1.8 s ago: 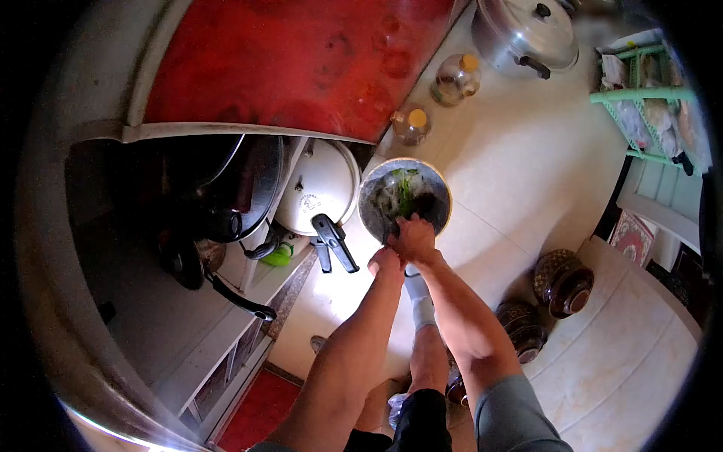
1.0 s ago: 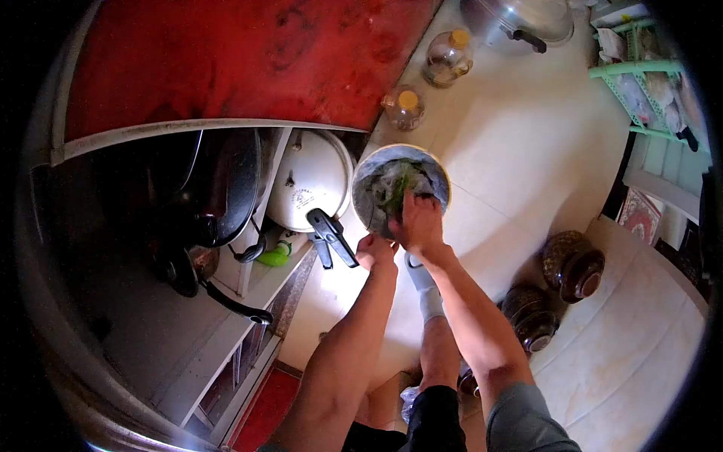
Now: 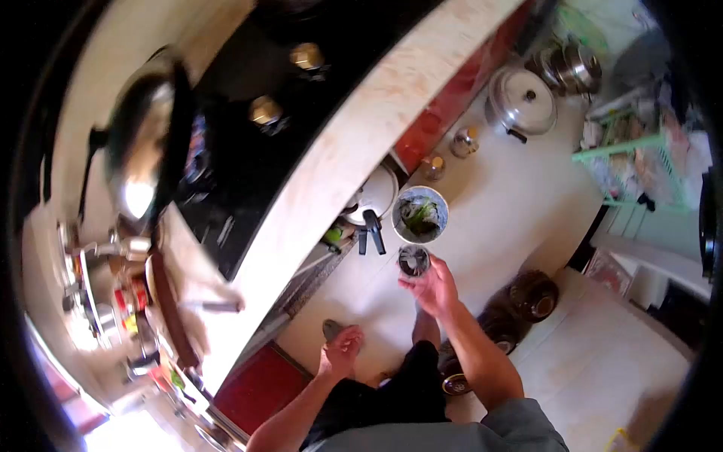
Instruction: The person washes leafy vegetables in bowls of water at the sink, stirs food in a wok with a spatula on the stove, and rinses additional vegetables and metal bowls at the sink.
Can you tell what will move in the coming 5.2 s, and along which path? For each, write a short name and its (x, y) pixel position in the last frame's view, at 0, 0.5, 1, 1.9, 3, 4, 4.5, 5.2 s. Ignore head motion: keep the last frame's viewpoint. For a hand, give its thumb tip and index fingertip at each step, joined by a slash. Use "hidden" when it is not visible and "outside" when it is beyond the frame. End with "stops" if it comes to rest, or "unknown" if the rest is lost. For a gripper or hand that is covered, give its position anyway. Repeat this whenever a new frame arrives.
small round metal sink strainer: (413, 261) (289, 404) (253, 394) (457, 391) (223, 432) (256, 441) stops
left hand: (359, 342)/(358, 329) (210, 446)/(205, 439) (197, 438)/(196, 433) (392, 275)/(390, 259) outside (204, 445)/(202, 446) outside outside
right hand: (431, 258)/(413, 250) (215, 436)/(213, 423) (191, 422)/(189, 422) (462, 433)/(439, 417) outside (208, 438)/(209, 438) (207, 436)/(204, 430) outside

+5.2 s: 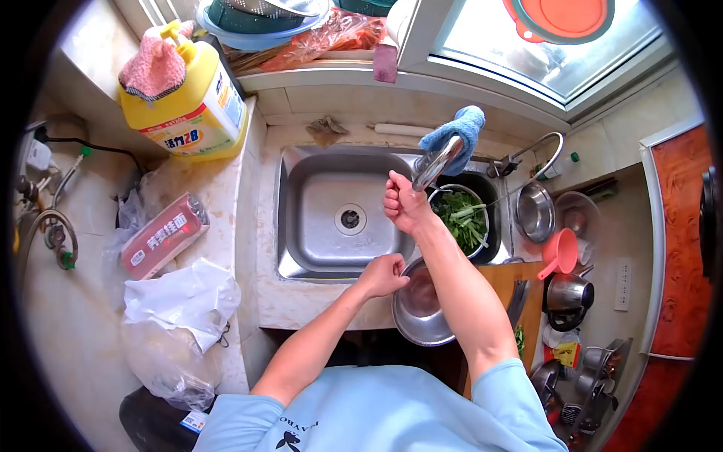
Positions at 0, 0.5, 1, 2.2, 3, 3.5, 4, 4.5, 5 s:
stainless steel bowl: (427, 303) (361, 208) (334, 224) (356, 221) stops
left hand: (405, 280)/(397, 274) (322, 220)/(311, 224) (339, 186)/(329, 171) (432, 239)/(434, 231) (450, 222)/(460, 213) (449, 222)/(458, 207) (446, 219)/(455, 199) stops
right hand: (391, 172)/(391, 187) (407, 207)/(416, 200) (352, 260)/(349, 266) (464, 220)/(473, 210) (466, 228)/(466, 215) (472, 227)/(475, 213) (475, 225)/(475, 213) (467, 228)/(468, 210) (469, 218)/(468, 209)

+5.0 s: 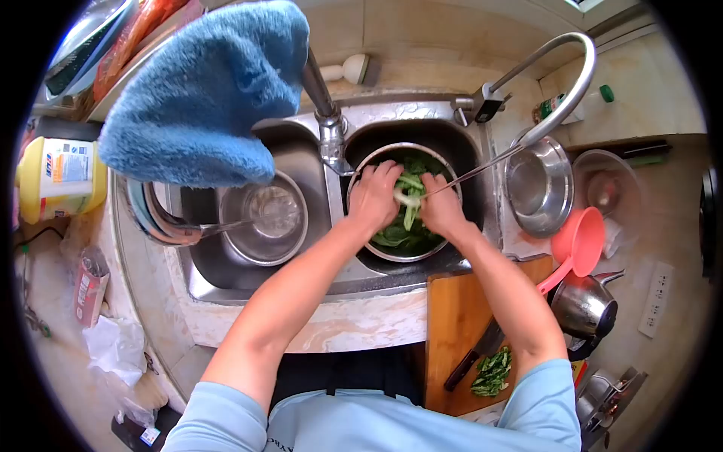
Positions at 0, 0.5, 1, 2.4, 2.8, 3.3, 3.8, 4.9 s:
leafy green vegetables: (407, 201) (407, 199) (406, 201) (405, 203) (402, 197) (404, 200) (413, 202) (257, 225)
left hand: (389, 199)/(399, 169) (384, 200)/(400, 178) (399, 186)/(397, 175) (388, 201)/(394, 180) (396, 217)/(400, 185) (388, 198)/(395, 186) (404, 218)/(409, 193) (258, 261)/(267, 241)
right hand: (425, 197)/(423, 182) (426, 207)/(420, 182) (423, 192)/(425, 180) (413, 211)/(412, 180) (419, 219)/(405, 184) (422, 211)/(411, 189) (418, 215)/(428, 202) (307, 210)/(298, 222)

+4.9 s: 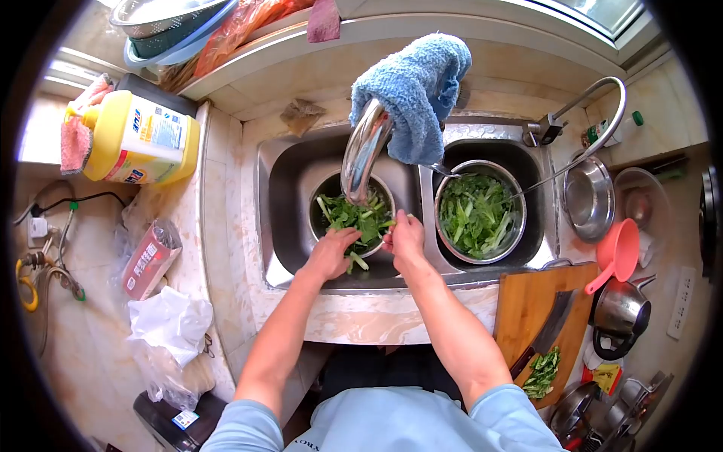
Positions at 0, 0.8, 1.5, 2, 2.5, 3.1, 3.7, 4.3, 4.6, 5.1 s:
leafy green vegetables: (354, 218) (351, 216) (372, 207) (372, 207) (372, 207) (372, 207) (378, 207) (360, 209) stops
left hand: (348, 253)/(359, 235) (373, 208)/(373, 207) (406, 205)/(402, 203) (474, 204)/(474, 194) (469, 219)/(474, 196) (479, 198)/(476, 181) (365, 206)/(367, 193) (365, 228)/(359, 196) (374, 223)/(370, 205) (464, 210)/(463, 210)
right hand: (403, 209)/(390, 220) (443, 161)/(441, 175) (471, 214)/(477, 193) (491, 203)/(491, 190) (486, 220)/(486, 204) (492, 206)/(495, 193) (374, 223)/(404, 201) (474, 216)/(501, 208) (465, 214)/(466, 207) (485, 228)/(484, 220)

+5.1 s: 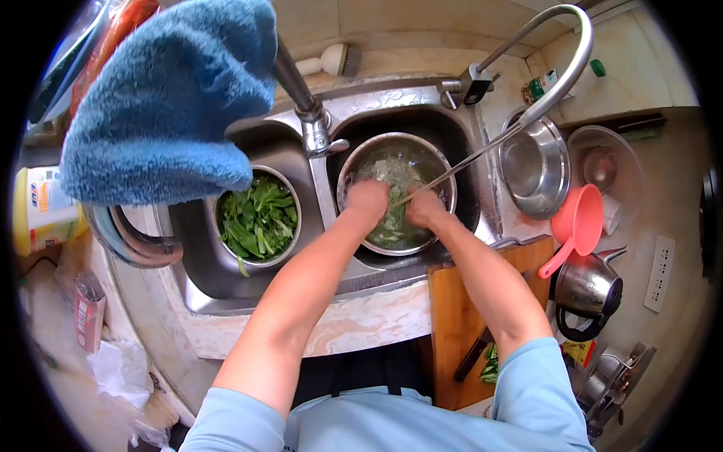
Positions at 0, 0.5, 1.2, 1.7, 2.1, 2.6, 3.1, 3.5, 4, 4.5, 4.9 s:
left hand: (379, 194)/(379, 194) (373, 172)/(388, 181) (271, 196)/(278, 187) (261, 233)/(263, 225) (382, 202)/(375, 192) (391, 192)/(393, 197) (382, 217)/(379, 215) (379, 207)/(379, 207) (320, 213)/(331, 212) (268, 215)/(251, 196) (301, 232)/(319, 225)
right hand: (408, 211)/(407, 200) (365, 204)/(376, 181) (399, 217)/(410, 217) (391, 216)/(389, 206) (377, 233)/(382, 222) (404, 201)/(399, 194) (416, 175)/(413, 166) (421, 189)/(416, 192) (355, 244)/(355, 236) (385, 174)/(386, 180) (356, 190)/(353, 189)

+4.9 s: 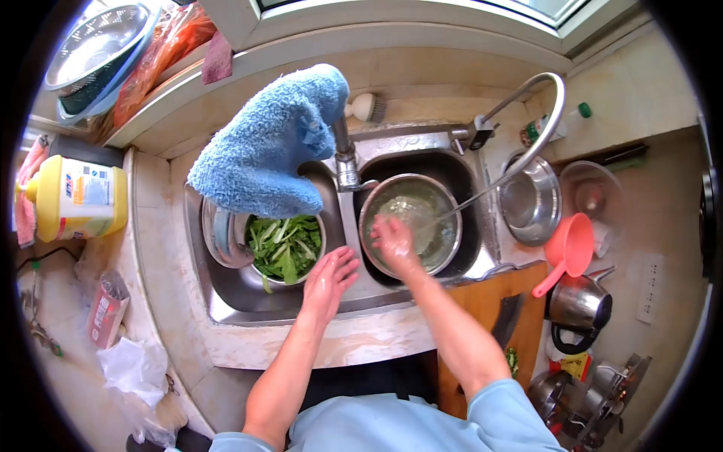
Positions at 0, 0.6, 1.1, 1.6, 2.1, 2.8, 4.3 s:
stainless steel bowl: (284, 244) (284, 244) (289, 239) (269, 250) (228, 286) (175, 341) (216, 321)
stainless steel bowl: (410, 226) (412, 226) (415, 226) (413, 218) (408, 259) (280, 288) (413, 218)
leafy green vegetables: (284, 245) (284, 245) (288, 244) (269, 255) (226, 294) (178, 352) (213, 331)
left hand: (332, 253)/(346, 249) (247, 253)/(230, 239) (264, 267)/(267, 265) (249, 287)/(253, 280) (215, 334)/(221, 322) (181, 387)/(183, 368) (212, 368)/(217, 358)
right hand: (378, 220)/(374, 220) (454, 224)/(462, 216) (451, 224)/(457, 218) (452, 238)/(450, 236) (457, 295)/(452, 288) (328, 319)/(328, 322) (449, 243)/(446, 235)

